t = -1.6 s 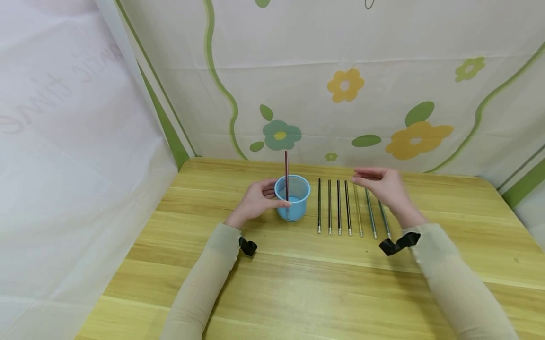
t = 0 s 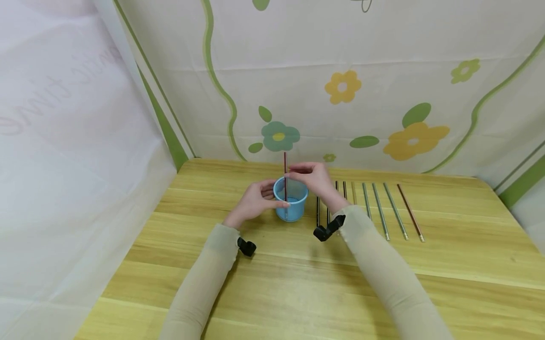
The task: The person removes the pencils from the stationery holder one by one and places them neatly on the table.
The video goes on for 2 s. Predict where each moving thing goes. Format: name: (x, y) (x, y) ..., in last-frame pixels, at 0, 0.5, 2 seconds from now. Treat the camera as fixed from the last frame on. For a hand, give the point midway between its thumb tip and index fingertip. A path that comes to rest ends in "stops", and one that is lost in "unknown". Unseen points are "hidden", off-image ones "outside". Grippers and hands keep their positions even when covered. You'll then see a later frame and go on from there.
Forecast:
dark red pencil: (286, 183) (286, 183) (291, 172)
right hand: (287, 171) (285, 171) (292, 157)

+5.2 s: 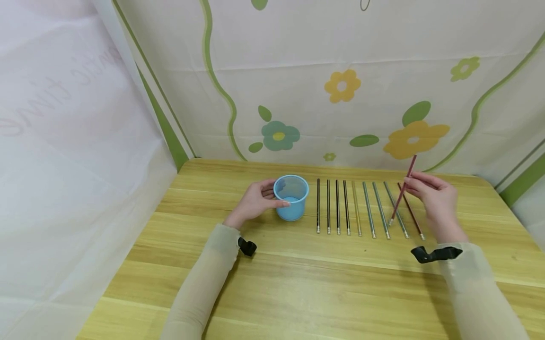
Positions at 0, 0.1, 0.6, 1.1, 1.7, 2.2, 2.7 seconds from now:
dark red pencil: (403, 190) (410, 192) (433, 197) (431, 205) (426, 214) stops
right hand: (410, 176) (416, 176) (437, 179) (429, 189) (421, 198) stops

